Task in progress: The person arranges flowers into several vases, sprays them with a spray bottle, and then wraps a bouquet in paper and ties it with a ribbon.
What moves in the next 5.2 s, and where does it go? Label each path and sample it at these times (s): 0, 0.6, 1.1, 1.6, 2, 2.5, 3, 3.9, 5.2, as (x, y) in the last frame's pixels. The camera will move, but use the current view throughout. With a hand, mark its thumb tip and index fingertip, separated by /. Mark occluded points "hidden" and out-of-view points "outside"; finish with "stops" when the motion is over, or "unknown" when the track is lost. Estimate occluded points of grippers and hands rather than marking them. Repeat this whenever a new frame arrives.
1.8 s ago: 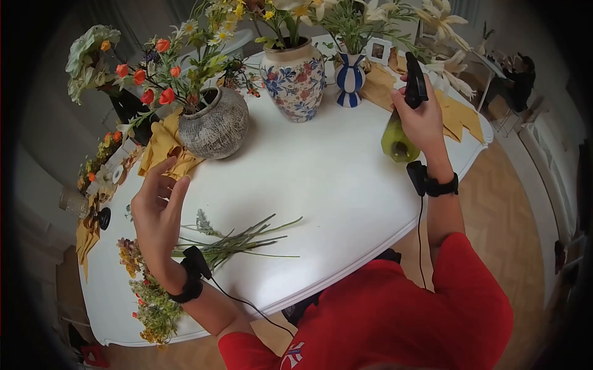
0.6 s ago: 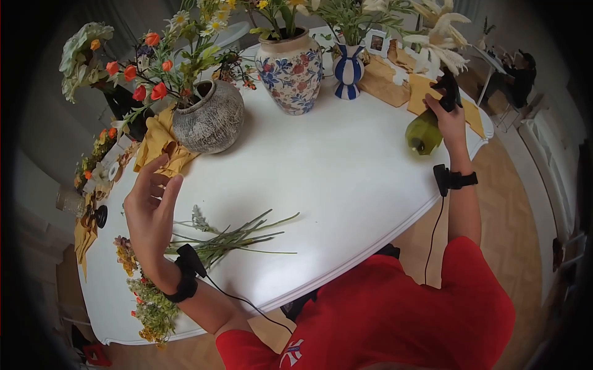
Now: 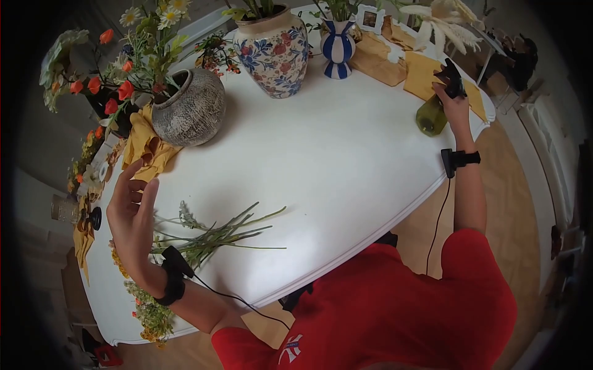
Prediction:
peach-brown orchid stem: hidden hidden hidden hidden hidden (141, 227) (148, 241) (95, 250) (83, 258)
blue daisy stem with green leaves: hidden hidden hidden (134, 250) (125, 233) (112, 208) (118, 228) (124, 263) (124, 263)
left hand: (152, 180)/(140, 163) (149, 186)/(135, 170) (121, 203)/(109, 191) (110, 213)/(99, 203) (118, 205)/(104, 196) (126, 208)/(116, 199) (157, 241)/(154, 233) (74, 245)/(72, 246) (41, 261)/(46, 259)
right hand: (436, 84)/(439, 71) (440, 91)/(445, 77) (404, 124)/(406, 112) (216, 251)/(206, 239) (207, 243)/(196, 235) (183, 189)/(175, 191) (189, 195)/(183, 202) (200, 234)/(196, 229) (200, 228)/(184, 216)

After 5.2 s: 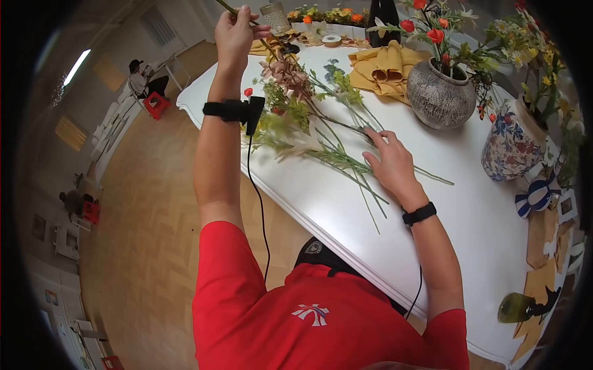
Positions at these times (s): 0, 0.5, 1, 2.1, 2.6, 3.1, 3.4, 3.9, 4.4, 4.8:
peach-brown orchid stem: (271, 51) (251, 25) (275, 51) (310, 109) stops
pale pink flower stem with grey-green leaves: (357, 129) (357, 129) (357, 129) (357, 129) (357, 129) (382, 141) (389, 126) (409, 117) (413, 91) (380, 70)
left hand: (245, 7)/(248, 13) outside (291, 30)/(292, 23) (344, 149)/(349, 137) (357, 161)/(354, 153) (359, 155)/(359, 148) (352, 149)/(352, 145) (348, 155)/(372, 135) (382, 142)/(390, 112) (391, 74)/(396, 82)
right hand: (367, 153)/(368, 134) (378, 157)/(377, 149) (390, 142)/(383, 132) (389, 173)/(376, 163) (396, 187)/(397, 178) (406, 163)/(403, 160) (419, 143)/(416, 139) (454, 130)/(452, 124) (469, 129)/(464, 115) (429, 139)/(428, 125)

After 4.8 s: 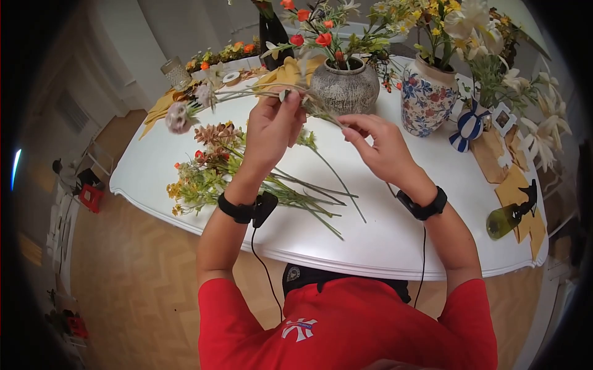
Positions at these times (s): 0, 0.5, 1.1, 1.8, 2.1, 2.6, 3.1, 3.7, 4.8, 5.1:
pale pink flower stem with grey-green leaves: (283, 92) (274, 42) (440, 61) (414, 62) (397, 63) (390, 72) (395, 79) stops
blue daisy stem with green leaves: (306, 141) (306, 141) (306, 141) (306, 141) (306, 141) (306, 141) (306, 141) (304, 128) (297, 88) (438, 59)
left hand: (293, 91)/(300, 96) (305, 63)/(305, 44) (269, 115)/(268, 100) (274, 130)/(276, 126) (276, 133)/(277, 128) (282, 139)/(283, 132) (291, 156)/(290, 147) (307, 182)/(299, 179) (347, 115)/(347, 121) (398, 120)/(397, 99)
right hand: (347, 132)/(341, 121) (346, 64)/(348, 55) (392, 38)/(393, 35) (375, 63)/(373, 58) (359, 65)/(362, 64) (360, 72)/(366, 73) (338, 159)/(346, 152) (350, 162)/(347, 162) (365, 140)/(364, 131) (428, 115)/(433, 109)

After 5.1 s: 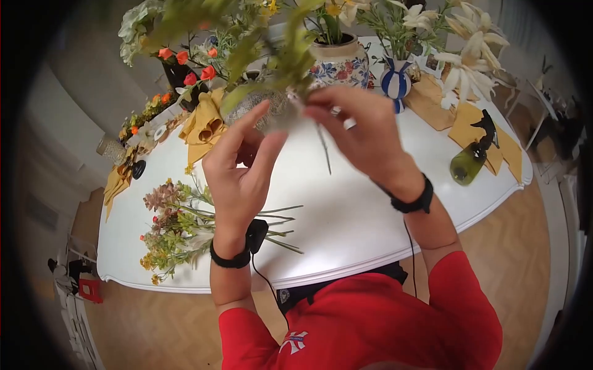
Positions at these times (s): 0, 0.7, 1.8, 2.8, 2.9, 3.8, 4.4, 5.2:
peach-brown orchid stem: (185, 206) (185, 206) (185, 206) (185, 206) (185, 206) (193, 198) (176, 139) (172, 148)
blue daisy stem with green leaves: (273, 51) hidden (361, 13) (326, 38) (326, 12) stops
left hand: (275, 133)/(268, 111) (224, 166)/(227, 163) (237, 170)/(236, 169) (220, 161)/(219, 161) (207, 156)/(206, 157) (151, 165)/(154, 166) (166, 162)/(174, 168) (146, 157)/(141, 160)
right hand: (305, 111)/(310, 101) outside (332, 35)/(338, 32) (334, 55)/(338, 47) (332, 64)/(336, 55) (222, 207)/(230, 206) (220, 168)/(225, 166) (222, 174)/(226, 173)

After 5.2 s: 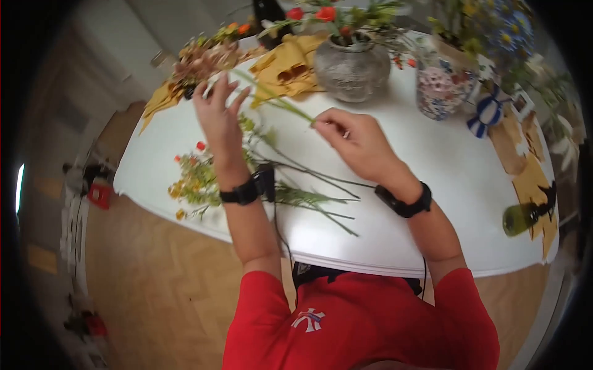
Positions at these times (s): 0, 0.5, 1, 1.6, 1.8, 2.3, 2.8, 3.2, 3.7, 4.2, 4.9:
peach-brown orchid stem: (243, 79) (190, 82) (483, 74) hidden hidden hidden hidden hidden hidden (550, 65) hidden
left hand: (222, 78)/(210, 79) (213, 72)/(211, 57) (493, 142)/(480, 100) (465, 163)/(464, 105) (427, 145)/(432, 109) (401, 133)/(401, 106) (391, 124)/(397, 105) (400, 128)/(399, 106) (391, 119)/(393, 101) (388, 119)/(390, 99) (384, 119)/(386, 100)
right hand: (318, 129)/(319, 129) (316, 145)/(310, 139) (437, 203)/(427, 173) unknown

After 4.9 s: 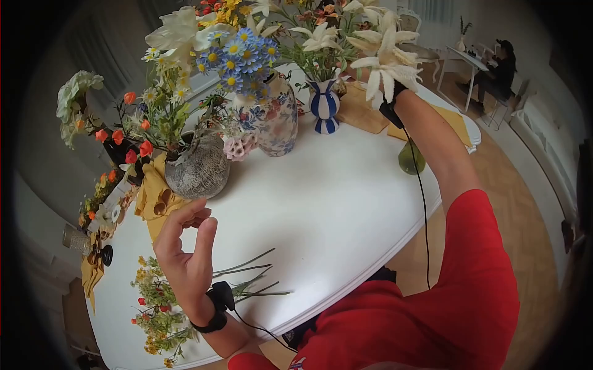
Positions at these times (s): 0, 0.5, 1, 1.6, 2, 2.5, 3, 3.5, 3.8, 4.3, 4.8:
green spray bottle with black trigger: (411, 156) (411, 156) (411, 156) (415, 150) (393, 167) (280, 228) (189, 226) (227, 238) (259, 245) (329, 143) (315, 113)
left hand: (208, 221)/(201, 204) (206, 220)/(198, 205) (209, 218)/(202, 203) (211, 219)/(203, 203) (197, 224)/(187, 206) (166, 239)/(154, 222) (132, 253)/(118, 238) (137, 245)/(124, 232) (140, 240)/(143, 249) (222, 228)/(219, 223) (230, 230)/(229, 229)
right hand: (340, 78)/(334, 73) (372, 71)/(364, 66) (426, 127)/(462, 102) (410, 130)/(413, 124) (387, 143)/(384, 120) (277, 196)/(263, 144) (160, 175)/(167, 149) (193, 212)/(196, 199) (223, 231)/(221, 215) (307, 95)/(306, 79) (270, 73)/(282, 65)

